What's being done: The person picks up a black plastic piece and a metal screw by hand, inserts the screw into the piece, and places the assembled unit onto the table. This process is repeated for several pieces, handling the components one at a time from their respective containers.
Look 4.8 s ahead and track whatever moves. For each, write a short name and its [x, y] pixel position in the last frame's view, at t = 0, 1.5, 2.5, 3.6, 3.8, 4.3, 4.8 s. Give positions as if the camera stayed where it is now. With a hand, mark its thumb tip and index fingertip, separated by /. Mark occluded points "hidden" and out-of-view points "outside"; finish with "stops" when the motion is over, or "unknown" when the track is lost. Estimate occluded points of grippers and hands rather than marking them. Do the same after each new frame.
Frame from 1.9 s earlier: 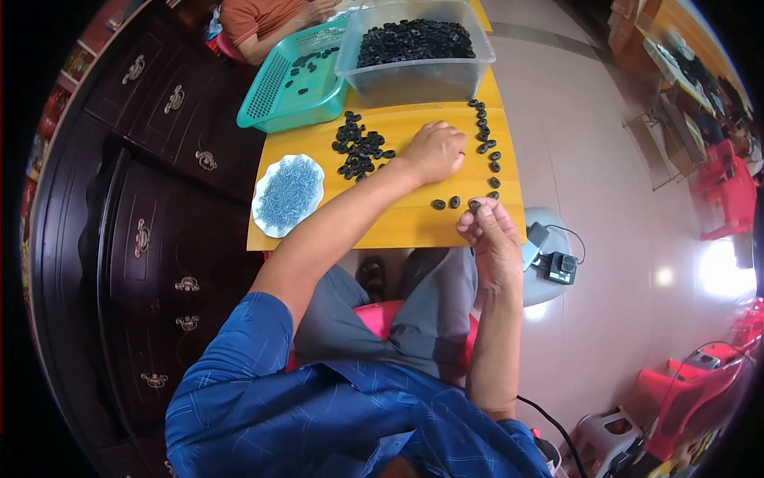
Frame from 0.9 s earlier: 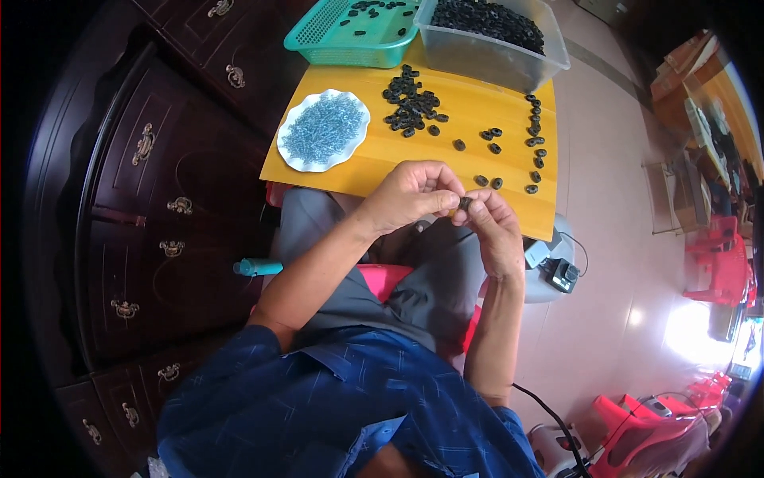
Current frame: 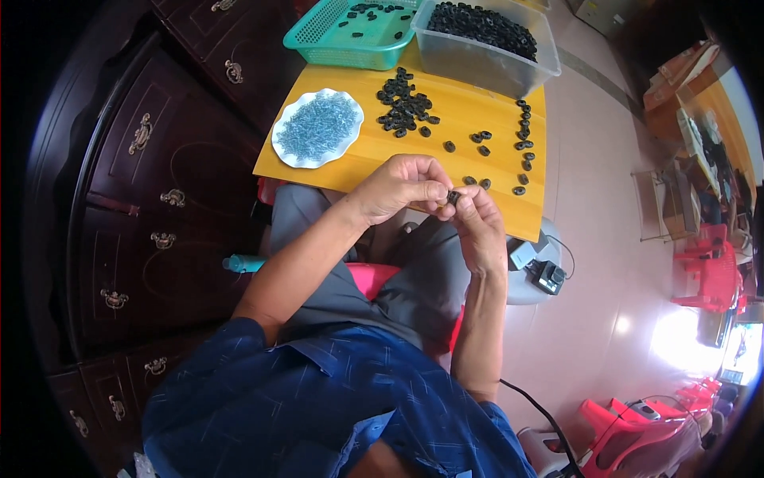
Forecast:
black oval plastic piece: [454, 197] [453, 190] [425, 208] hidden hidden hidden hidden
left hand: [444, 190]/[446, 189] [450, 194]/[458, 176] [421, 212]/[423, 205] [387, 110]/[393, 105] [385, 95]/[389, 90] [402, 83]/[409, 82] [405, 89]/[402, 83]
right hand: [465, 196]/[454, 199] [466, 192]/[455, 192] [432, 205]/[423, 215] [434, 346]/[437, 293] [431, 371]/[427, 317] [388, 254]/[383, 235] [402, 231]/[401, 219]

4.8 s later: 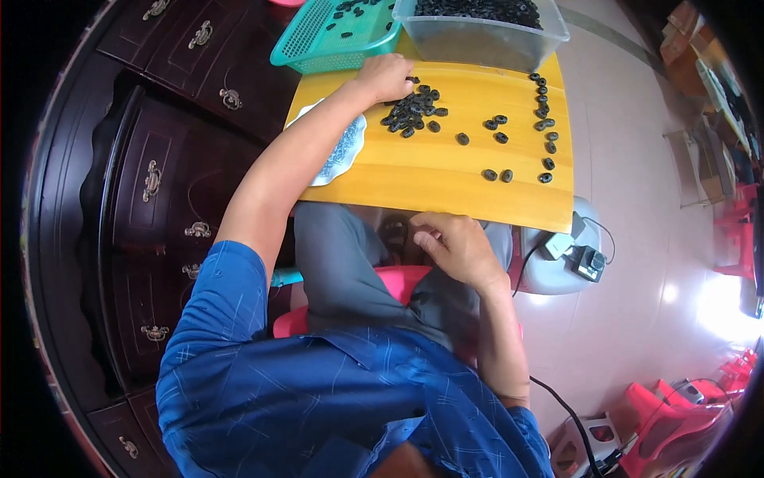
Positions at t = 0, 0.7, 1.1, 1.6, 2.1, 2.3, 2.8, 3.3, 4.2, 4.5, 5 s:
black oval plastic piece: hidden [450, 185] [454, 192] [451, 196] [445, 196] [448, 194] [461, 185] [422, 203] [419, 208] [429, 205] [431, 203]
small metal screw: hidden hidden hidden hidden hidden hidden [429, 164] [402, 201] [409, 205] stops
left hand: [407, 82]/[402, 76] [449, 197]/[444, 180] [437, 108]/[438, 102] [479, 73]/[480, 67] [479, 73]/[474, 71] [478, 78]/[472, 75] [425, 162]/[425, 162] [392, 197]/[399, 190] [403, 205]/[406, 203] [395, 202]/[396, 200] [399, 206]/[399, 202]
right hand: [421, 238]/[420, 225] [457, 187]/[446, 184] [464, 186]/[452, 188] [460, 190]/[450, 193] [454, 191]/[447, 192] [453, 192]/[447, 191] [461, 189]/[454, 175] [424, 208]/[419, 199] [422, 214]/[413, 204] [434, 200]/[427, 193] [438, 197]/[431, 194]

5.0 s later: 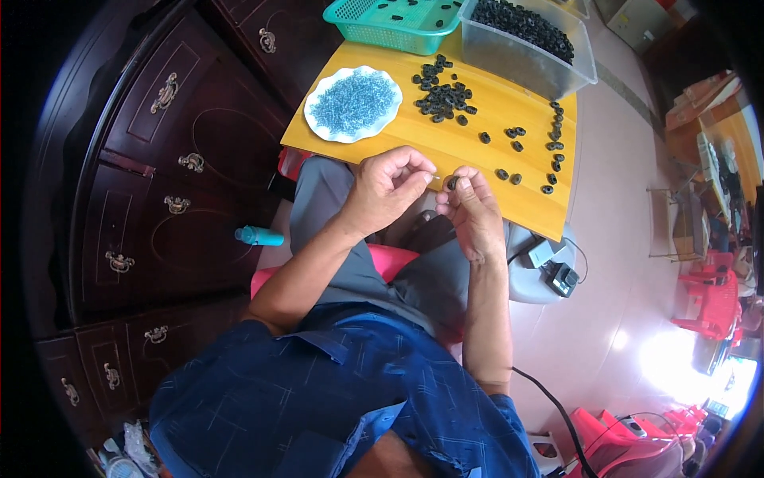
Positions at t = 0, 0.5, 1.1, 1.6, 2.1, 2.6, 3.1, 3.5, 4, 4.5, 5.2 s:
black oval plastic piece: [452, 183] [444, 182] [439, 196] [445, 187] [447, 188] [445, 185] [449, 181] [451, 181] [450, 181] [429, 199] [443, 182]
black oval plastic piece: [462, 119] [462, 119] [462, 119] [462, 119] [477, 133] stops
black oval plastic piece: hidden hidden hidden [451, 113] [466, 128] stops
small black plastic insert: hidden hidden hidden hidden hidden hidden [431, 146] [443, 167] [447, 176] hidden hidden
left hand: [426, 177]/[427, 173] [432, 177]/[434, 174] [442, 178]/[448, 170] [438, 139]/[442, 113] [450, 140]/[457, 115] [437, 129]/[433, 128] [427, 152]/[430, 146] [440, 164]/[442, 163] [445, 172]/[448, 170] [425, 198]/[423, 195] [440, 179]/[434, 185]
right hand: [461, 178]/[454, 175] [454, 181]/[448, 174] [450, 190]/[440, 185] [454, 186]/[445, 181] [456, 187]/[447, 181] [456, 185]/[448, 179] [458, 182]/[452, 178] [460, 181]/[455, 177] [457, 181]/[452, 178] [433, 197]/[434, 197] [449, 185]/[449, 183]

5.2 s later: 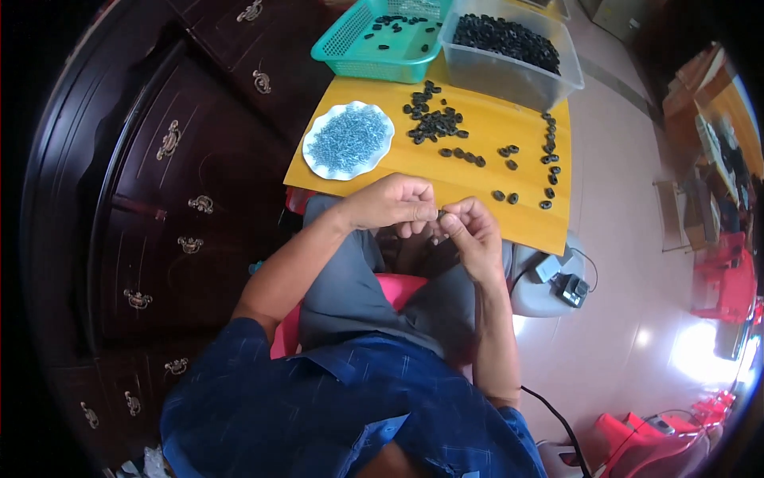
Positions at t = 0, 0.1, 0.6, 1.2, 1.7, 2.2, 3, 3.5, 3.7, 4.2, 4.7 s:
left hand: [437, 213]/[432, 218] [436, 214]/[424, 227] [432, 218]/[418, 227] [433, 215]/[423, 215] [444, 218]/[453, 197] [450, 219]/[459, 204] [443, 224]/[445, 211] [407, 80]/[415, 56] [474, 116]/[478, 110] [515, 113]/[515, 111] [504, 109]/[502, 107]
right hand: [446, 217]/[447, 215] [448, 219]/[449, 217] [444, 221]/[444, 219] [438, 214]/[437, 211] [452, 210]/[444, 208] [463, 207]/[450, 214] [453, 210]/[440, 221] [441, 217]/[436, 217] [438, 220]/[434, 217] stops

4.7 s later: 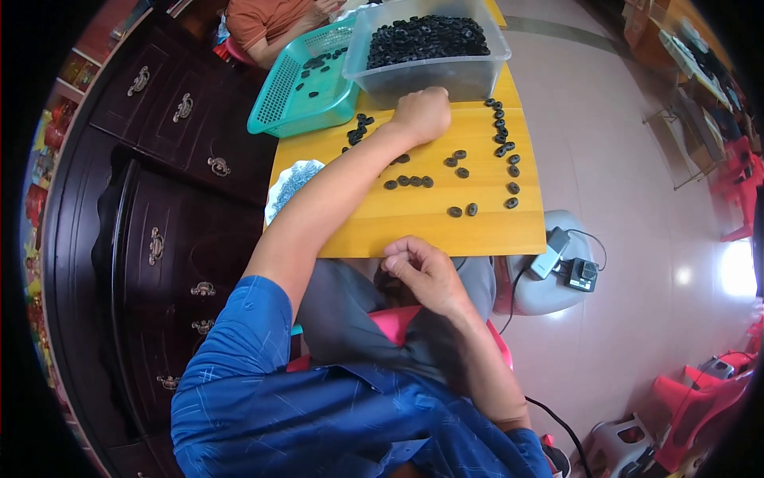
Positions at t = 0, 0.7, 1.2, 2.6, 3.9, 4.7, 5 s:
black oval plastic piece: hidden hidden [372, 177] [396, 249] [392, 255] [393, 251] [398, 245]
left hand: [439, 111]/[438, 109] [358, 173]/[360, 170] [369, 185]/[364, 180] [369, 256]/[378, 257] [381, 254]/[381, 253] [378, 192]/[378, 179] [378, 179]/[378, 171]
right hand: [390, 262]/[388, 256] [396, 256]/[394, 253] [398, 253]/[395, 251] [402, 252]/[395, 238] [397, 252]/[391, 246] [402, 250]/[392, 244] [408, 244]/[398, 238]

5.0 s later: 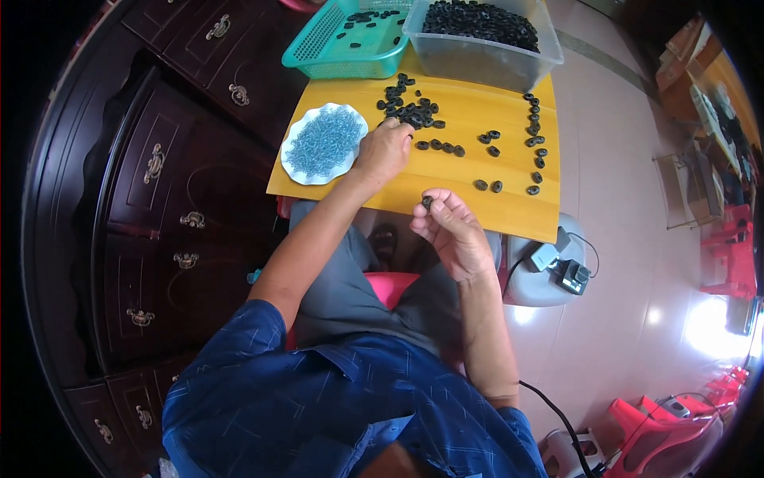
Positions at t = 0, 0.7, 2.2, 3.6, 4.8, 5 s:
black oval plastic piece: [427, 202] [432, 198] [423, 203] [430, 196] [321, 33] [337, 34]
small black plastic insert: [409, 136] [402, 175] hidden hidden hidden hidden
left hand: [408, 138]/[410, 131] [402, 179]/[397, 175] [416, 201]/[413, 201] [431, 204]/[433, 182] [324, 37]/[328, 32] [332, 54]/[332, 48]
right hand: [438, 202]/[428, 195] [441, 198]/[432, 192] [429, 204]/[428, 202] [453, 191]/[436, 192] [460, 193]/[446, 193] [465, 193]/[453, 192]

